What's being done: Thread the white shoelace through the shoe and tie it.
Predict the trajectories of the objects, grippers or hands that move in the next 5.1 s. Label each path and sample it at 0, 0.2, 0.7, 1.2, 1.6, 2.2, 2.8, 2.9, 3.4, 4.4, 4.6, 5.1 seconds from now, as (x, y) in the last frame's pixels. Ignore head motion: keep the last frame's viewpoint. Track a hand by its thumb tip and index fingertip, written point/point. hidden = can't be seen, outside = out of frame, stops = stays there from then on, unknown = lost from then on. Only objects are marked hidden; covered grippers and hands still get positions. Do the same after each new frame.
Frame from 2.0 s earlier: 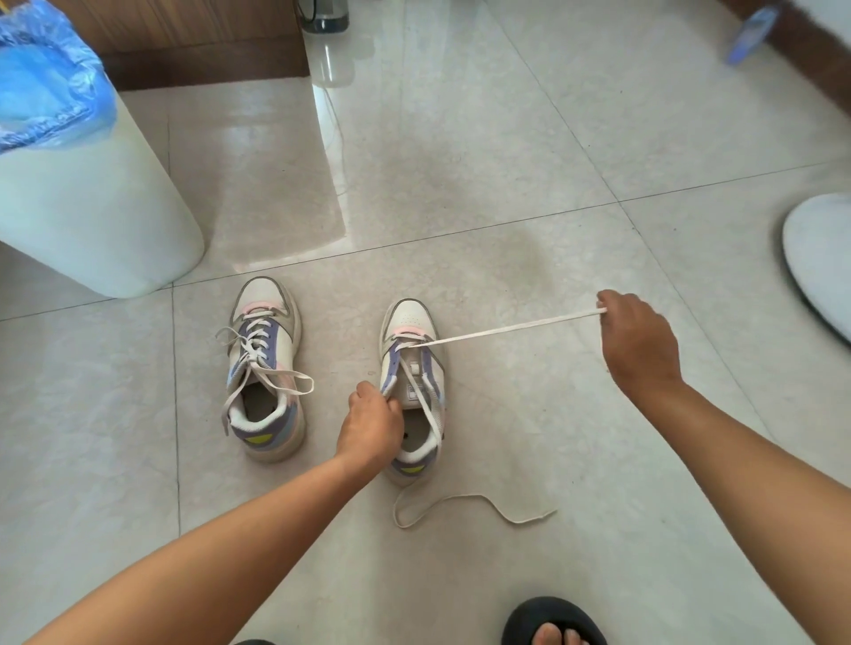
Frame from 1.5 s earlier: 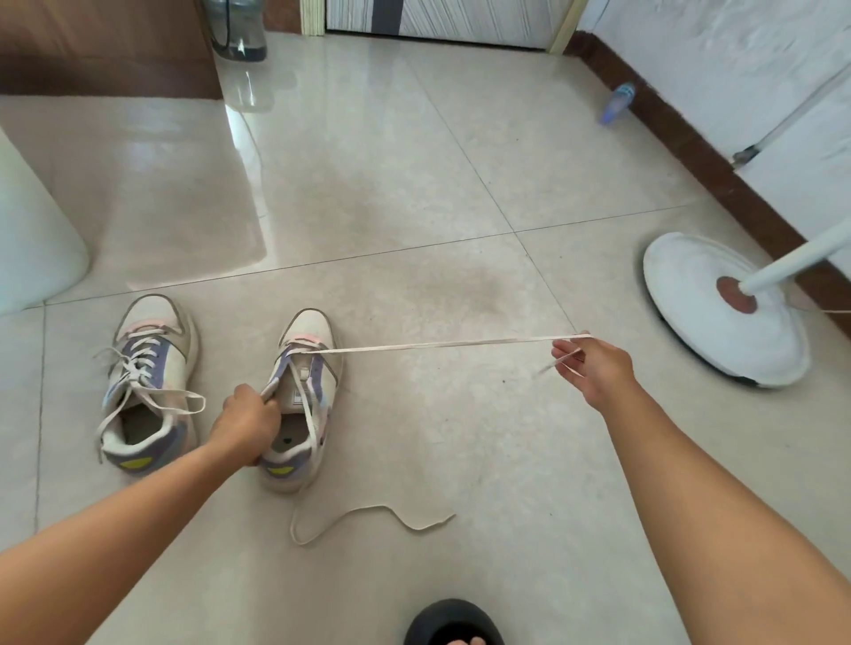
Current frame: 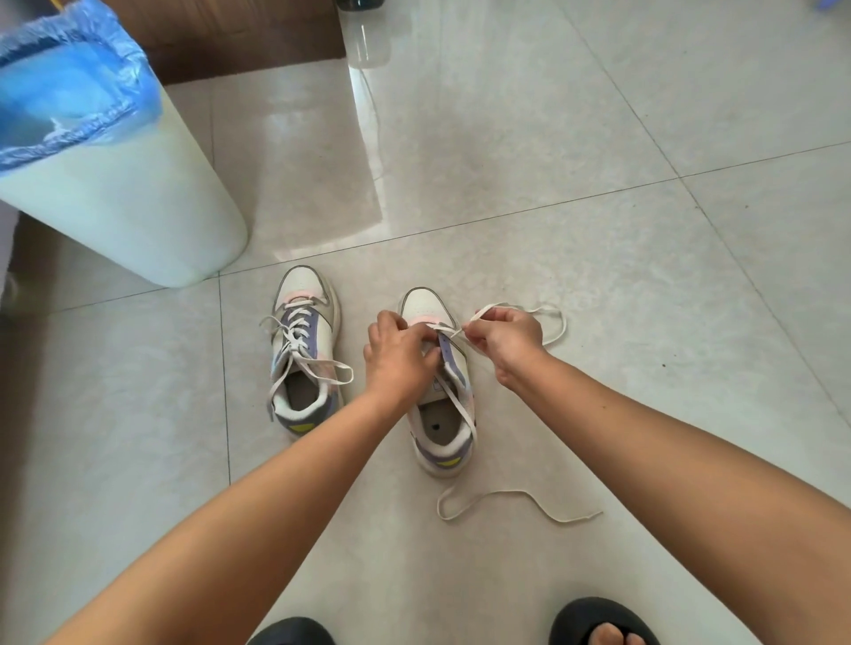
white shoelace: (455, 334) (453, 334) (451, 334) (447, 332) (448, 333) (450, 343) (436, 359) (435, 360) (445, 349) (461, 350) stops
left hand: (434, 342)/(434, 330) (435, 343)/(431, 332) (433, 342)/(431, 333) (434, 340)/(433, 333) (436, 337)/(436, 338) (441, 363)/(439, 365) (416, 444)/(412, 457) (420, 441)/(417, 458) (388, 433)/(376, 430) (368, 434)/(365, 450) stops
right hand: (462, 332)/(474, 322) (457, 332)/(469, 324) (454, 338)/(468, 329) (445, 337)/(453, 327) (448, 343)/(458, 333) (442, 362)/(468, 348) (449, 336)/(458, 340) (444, 329)/(454, 337) (480, 298)/(485, 300) (500, 327)/(504, 335) (504, 315)/(505, 326) (509, 352)/(508, 347)

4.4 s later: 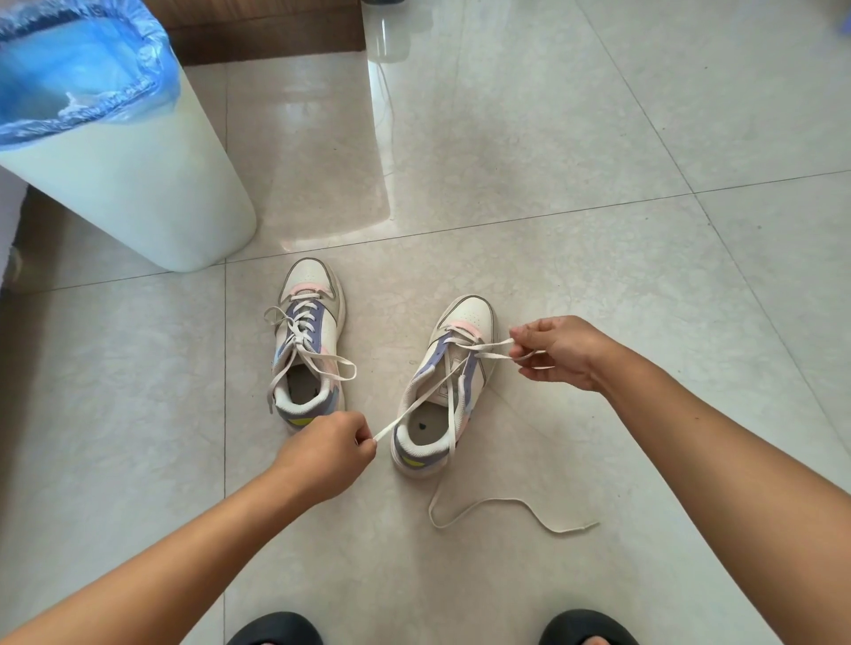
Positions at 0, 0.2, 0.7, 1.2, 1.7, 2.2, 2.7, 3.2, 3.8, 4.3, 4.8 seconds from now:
white and purple sneaker: (447, 383) (447, 383) (447, 383) (447, 383) (447, 383) (447, 383) (469, 390) (458, 392) (434, 417) (442, 408) (439, 406)
white shoelace: (467, 354) (469, 355) (471, 356) (472, 357) (473, 358) (481, 368) (494, 366) (467, 360) (436, 378) (447, 397) (444, 395)
left hand: (369, 432)/(365, 448) (368, 433)/(365, 449) (372, 432)/(366, 449) (372, 433)/(366, 447) (368, 428)/(362, 444) (358, 433)/(349, 450) (469, 382)/(448, 387) (431, 367)/(436, 377) (397, 369)/(411, 366) (437, 474)/(418, 482) (416, 483)/(414, 499)
right hand: (507, 332)/(511, 341) (512, 321)/(513, 332) (514, 359)/(514, 353) (512, 338)/(502, 355) (508, 349)/(503, 361) (543, 315)/(540, 327) (538, 348)/(532, 357) (505, 324)/(505, 338) (446, 403)/(466, 373) (463, 409)/(483, 410) (462, 403)/(476, 399)

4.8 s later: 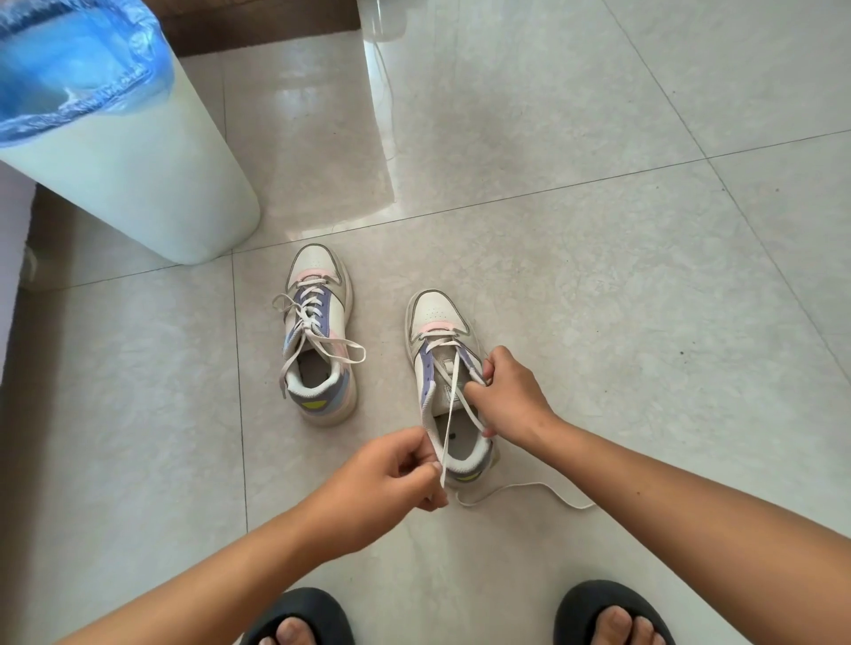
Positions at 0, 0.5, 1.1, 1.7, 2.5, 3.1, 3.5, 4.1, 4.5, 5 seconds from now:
white and purple sneaker: (449, 384) (495, 367) (506, 365) (504, 364) (502, 365) (492, 370) (496, 372) stops
white shoelace: (453, 372) (476, 348) (491, 343) (496, 341) (486, 342) (475, 302) (458, 292) (475, 326) (479, 326) (482, 324)
left hand: (428, 459)/(427, 474) (351, 400)/(330, 423) (480, 336)/(470, 359) (498, 343)/(480, 366) (476, 357)/(463, 367) (436, 280)/(439, 312) (215, 210)/(226, 230) (412, 300)/(423, 292) (474, 335)/(472, 333) (472, 335)/(476, 326)
right hand: (472, 381)/(486, 376) (526, 361)/(540, 355) (529, 364)/(541, 354) (519, 353)/(518, 321) (526, 354)/(514, 325) (503, 308)/(500, 327) (511, 311)/(507, 329) (503, 342)/(503, 341) (494, 346)/(494, 343) (493, 345)/(493, 342)

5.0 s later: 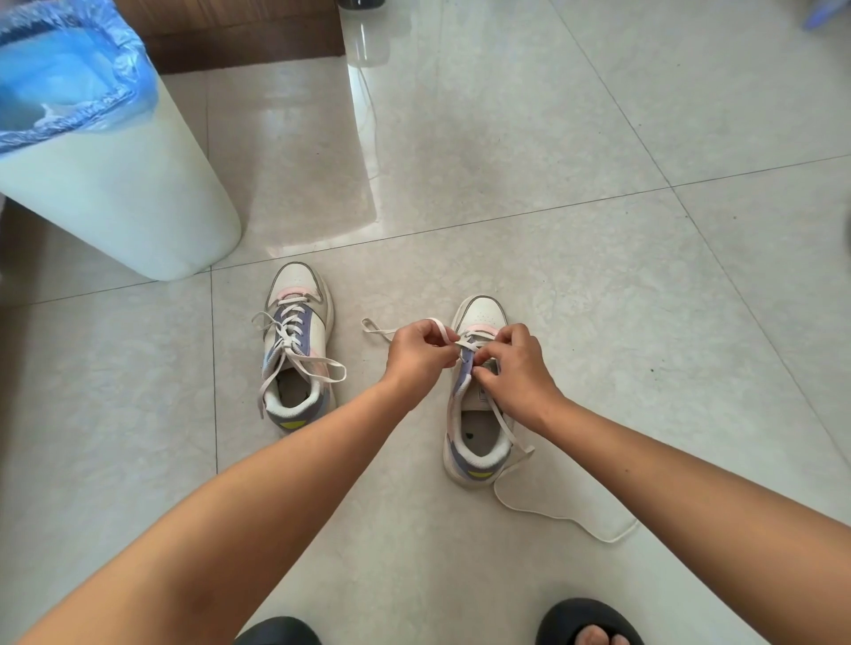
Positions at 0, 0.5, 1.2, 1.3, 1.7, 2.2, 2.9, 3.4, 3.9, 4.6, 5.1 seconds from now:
white and purple sneaker: (479, 388) (479, 389) (477, 388) (479, 388) (475, 374) (474, 371) (473, 374) (473, 376) (470, 376) (466, 380) (462, 382)
white shoelace: (461, 343) (460, 343) (463, 353) (465, 344) (474, 360) (473, 358) (458, 330) (456, 324) (457, 347) (450, 337) (449, 364)
left hand: (452, 354)/(456, 344) (452, 360)/(460, 357) (472, 366)/(469, 365) (482, 388)/(474, 361) (452, 390)/(441, 361) (451, 385)/(442, 356) (438, 321)/(445, 349) (428, 293)/(430, 315) (429, 353)/(432, 357) (414, 332)/(406, 348) (466, 395)/(440, 400)
right hand: (473, 363)/(473, 360) (472, 361)/(474, 358) (471, 360)/(477, 361) (472, 360)/(476, 360) (507, 428)/(495, 409) (491, 411)/(500, 392) (472, 350)/(475, 343) (490, 363)/(485, 351) (489, 410)/(494, 397) (496, 398)/(507, 405) (494, 414)/(505, 407)

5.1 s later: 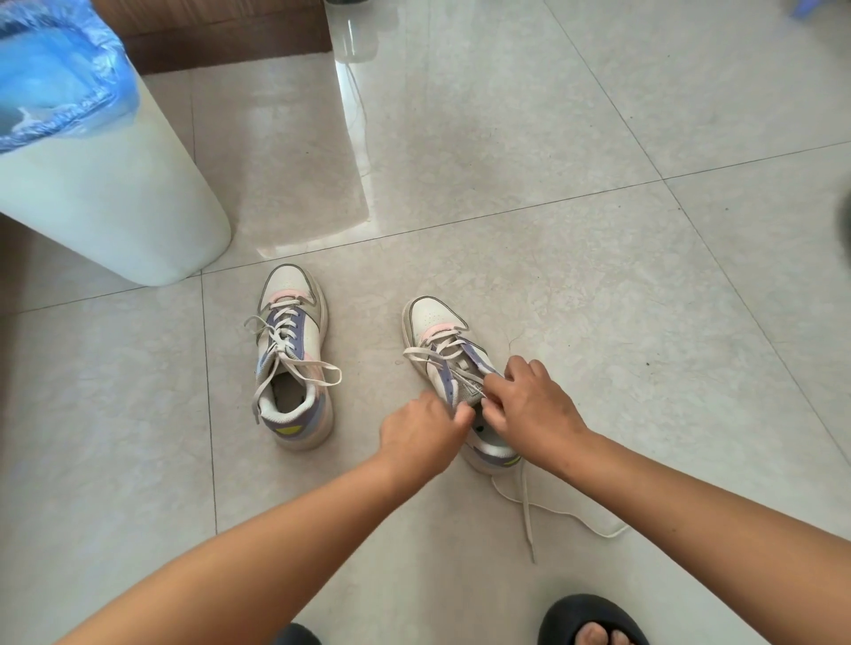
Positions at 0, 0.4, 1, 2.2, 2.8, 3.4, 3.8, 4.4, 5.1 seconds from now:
white and purple sneaker: (459, 382) (451, 367) (449, 368) (430, 367) (429, 367) (428, 366) (428, 366) (435, 368) (438, 356)
white shoelace: (445, 364) (462, 383) (468, 373) (488, 329) (462, 341) (455, 333) (452, 332) (461, 340) (439, 344)
left hand: (463, 395)/(437, 400) (433, 371)/(418, 376) (437, 376)/(420, 379) (400, 362)/(388, 375) (429, 334)/(429, 337) (432, 347)/(433, 337) (436, 346)/(437, 334) (436, 346)/(439, 340) (393, 343)/(383, 349)
right hand: (492, 413)/(503, 406) (557, 513)/(579, 519) (479, 394)/(504, 406) outside/(846, 348) (517, 349)/(518, 349) (459, 338)/(467, 331) (454, 339)/(460, 333) (451, 358)/(463, 343) (455, 368)/(483, 355)

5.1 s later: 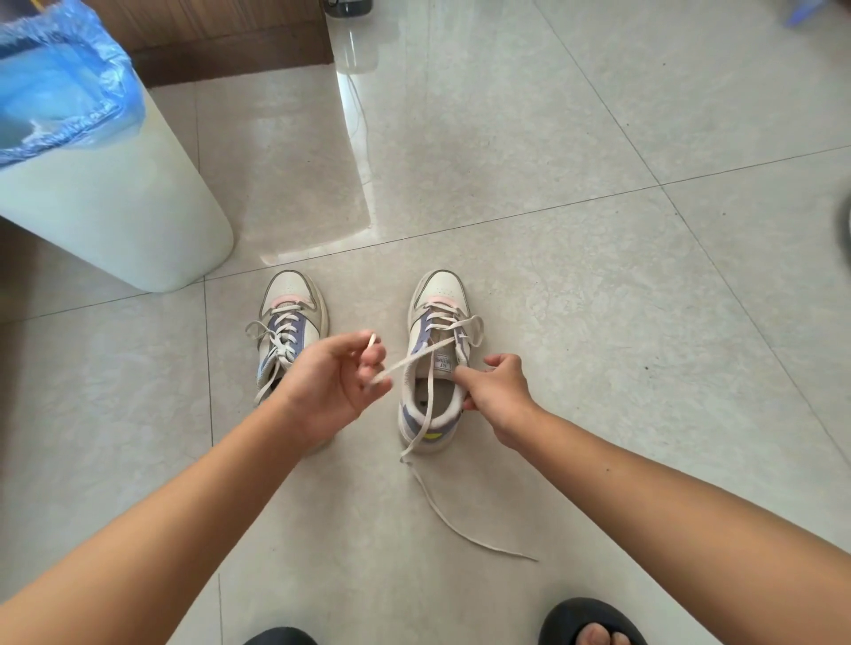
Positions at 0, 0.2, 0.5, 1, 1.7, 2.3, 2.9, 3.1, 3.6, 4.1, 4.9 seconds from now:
white and purple sneaker: (436, 360) (435, 360) (434, 355) (434, 355) (438, 352) (430, 362) (445, 382) stops
white shoelace: (436, 347) (438, 364) (436, 362) (445, 333) (449, 326) (432, 355) (418, 360) (417, 358) (365, 391) (410, 306) (412, 357)
left hand: (390, 347)/(380, 353) (392, 515)/(398, 514) (382, 495)/(382, 500) (435, 365)/(426, 364) (434, 371)/(425, 370) (415, 411)/(384, 432) (383, 362)/(375, 378) (379, 350)/(382, 383) (352, 385)/(352, 425) (323, 521)/(331, 550) (410, 367)/(407, 367)
right hand: (453, 372)/(481, 359) (447, 371)/(476, 358) (451, 339)/(469, 321) (467, 311)/(461, 325) (471, 316)/(464, 322) (458, 360)/(468, 351) (462, 369)/(465, 347) (446, 368)/(443, 340) (374, 385)/(372, 367) (409, 293)/(400, 283) (441, 367)/(433, 354)

